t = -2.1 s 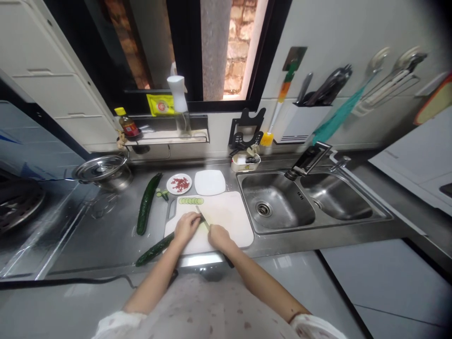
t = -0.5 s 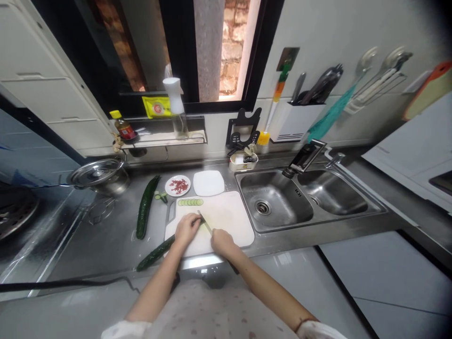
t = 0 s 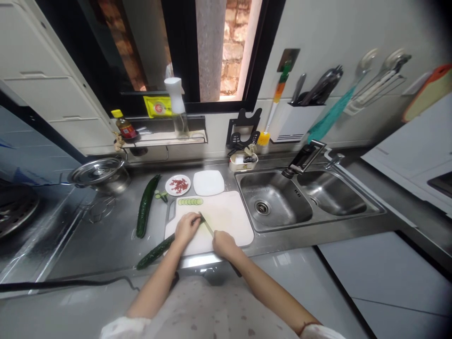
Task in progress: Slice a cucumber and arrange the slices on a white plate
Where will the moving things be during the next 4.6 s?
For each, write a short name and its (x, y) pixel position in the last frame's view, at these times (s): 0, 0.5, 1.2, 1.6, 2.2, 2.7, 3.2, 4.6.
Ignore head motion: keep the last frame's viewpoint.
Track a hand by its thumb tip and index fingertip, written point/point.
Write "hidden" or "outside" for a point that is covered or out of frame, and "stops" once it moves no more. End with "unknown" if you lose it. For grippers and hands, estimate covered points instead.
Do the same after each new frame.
kitchen knife with black handle: (213, 234) (215, 236) (221, 237) (226, 226) (228, 230) (230, 230) (233, 229) (231, 220)
round cucumber slice: hidden hidden hidden hidden (212, 222) hidden hidden (202, 201)
left hand: (198, 219)/(201, 217) (198, 219)/(201, 217) (198, 219)/(201, 216) (194, 211)/(196, 207) (211, 219)/(212, 218) (198, 205)/(198, 204) (199, 199)/(199, 200) (180, 238)/(180, 228)
right hand: (216, 240)/(214, 239) (219, 241)/(216, 241) (226, 242)/(224, 242) (233, 231)/(230, 227) (229, 232)/(227, 225) (236, 238)/(233, 226) (239, 236)/(236, 225) (234, 223)/(233, 217)

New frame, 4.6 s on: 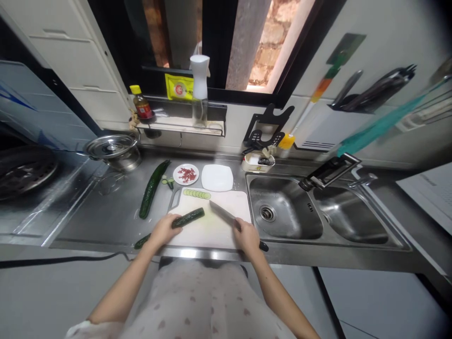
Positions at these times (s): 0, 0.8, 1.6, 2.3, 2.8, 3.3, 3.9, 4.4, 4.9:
kitchen knife with black handle: (233, 221) (233, 222) (233, 222) (238, 226) (238, 226) (235, 227) (220, 229) stops
long cucumber with cut end: (172, 226) (154, 210) (153, 217) stops
round cucumber slice: (208, 196) (208, 196) (208, 196) (207, 197) (206, 204) (201, 210) stops
left hand: (179, 227)/(181, 217) (161, 210)/(155, 205) (180, 209)/(180, 202) (205, 197)/(206, 195) (203, 200)/(206, 200) (200, 204)/(205, 204) (195, 208)/(194, 206) stops
right hand: (236, 225)/(235, 219) (234, 224)/(234, 220) (234, 225)/(233, 223) (240, 230)/(239, 227) (240, 231)/(239, 228) (237, 231)/(236, 229) (225, 233)/(225, 235) (224, 236)/(223, 236) (225, 235)/(221, 234)

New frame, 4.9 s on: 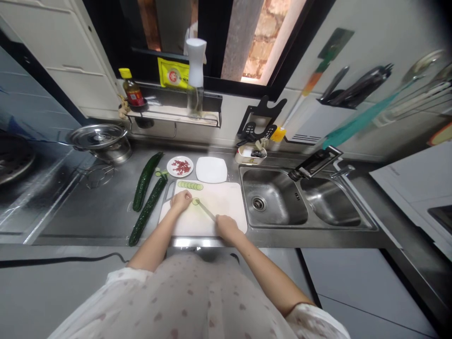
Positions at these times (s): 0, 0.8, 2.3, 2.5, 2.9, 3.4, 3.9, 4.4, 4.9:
kitchen knife with black handle: (215, 218) (214, 217) (213, 213) (214, 213) (215, 214) (219, 218) (227, 212) stops
round cucumber slice: (196, 202) (195, 202) (195, 202) (196, 201) (196, 201) (197, 202) (197, 202) (199, 201) (186, 192)
left hand: (190, 198)/(190, 198) (190, 199)/(190, 197) (191, 198)/(191, 197) (192, 198)/(191, 197) (192, 198)/(191, 197) (192, 200)/(192, 196) (193, 201)/(195, 199) (195, 201)/(194, 200) (181, 191)/(182, 191)
right hand: (221, 223)/(217, 223) (219, 222)/(217, 222) (220, 217)/(218, 216) (220, 217)/(217, 217) (222, 220)/(219, 219) (223, 222)/(223, 223) (230, 216)/(229, 216) stops

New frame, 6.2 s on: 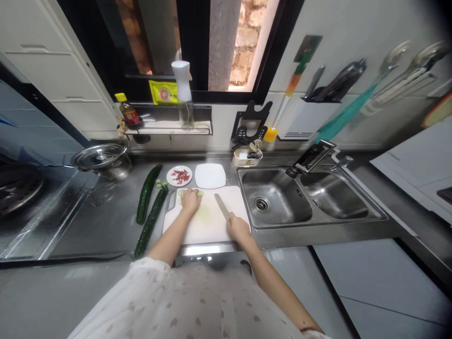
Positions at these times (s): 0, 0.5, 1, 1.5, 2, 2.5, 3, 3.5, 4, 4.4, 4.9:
kitchen knife with black handle: (227, 216) (226, 215) (226, 215) (218, 226) (216, 226) (215, 225) (213, 222) (212, 221) stops
round cucumber slice: (201, 194) (201, 196) (196, 208) stops
left hand: (200, 194)/(198, 192) (197, 194)/(199, 192) (192, 208)/(192, 205) stops
right hand: (231, 219)/(230, 218) (230, 220)/(230, 218) (230, 219)/(230, 217) (222, 228)/(221, 228) (222, 231)/(219, 229) (222, 231)/(218, 229) (219, 228)/(215, 225) (218, 227)/(214, 224) (216, 225)/(213, 223) (216, 220)/(214, 221) (216, 221)/(214, 221)

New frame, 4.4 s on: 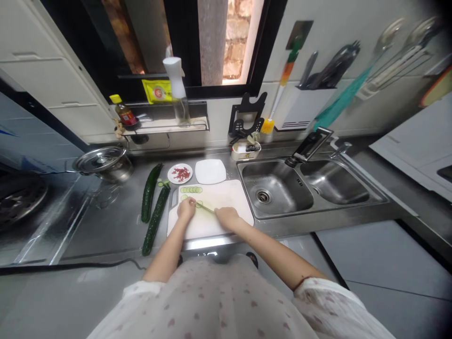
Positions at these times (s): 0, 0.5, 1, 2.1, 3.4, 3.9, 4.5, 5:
kitchen knife with black handle: (214, 211) (216, 211) (215, 212) (217, 214) (230, 209) stops
round cucumber slice: (199, 204) (199, 204) (199, 204) (199, 204) (202, 205) (192, 200) (185, 198) hidden
left hand: (193, 203)/(195, 202) (193, 203)/(195, 202) (193, 203)/(195, 202) (193, 203)/(195, 202) (198, 204)/(198, 203) (186, 199)/(187, 197) (180, 199)/(181, 198) (189, 196)/(189, 193)
right hand: (219, 213)/(217, 215) (219, 215)/(217, 215) (219, 215)/(217, 216) (224, 219)/(220, 219) (233, 213)/(233, 214) stops

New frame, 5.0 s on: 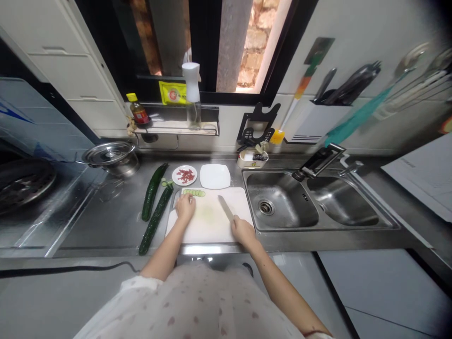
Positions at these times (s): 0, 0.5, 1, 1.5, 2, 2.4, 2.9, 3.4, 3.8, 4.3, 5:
kitchen knife with black handle: (231, 218) (230, 218) (231, 217) (227, 220) (222, 225) (221, 226) (219, 223) (218, 221) (219, 221) (218, 219) (218, 217)
round cucumber slice: (202, 194) (203, 194) (204, 201) (203, 208) stops
left hand: (192, 199)/(192, 196) (199, 194)/(201, 191) (200, 202)/(199, 200) (198, 206)/(199, 203) stops
right hand: (234, 221)/(234, 221) (234, 221)/(234, 222) (234, 221)/(234, 221) (230, 223)/(231, 223) (226, 228)/(226, 228) (227, 232)/(225, 230) (226, 231)/(222, 228) (223, 227)/(219, 225) (223, 228)/(220, 226) (222, 225)/(219, 223) (222, 218)/(221, 220)

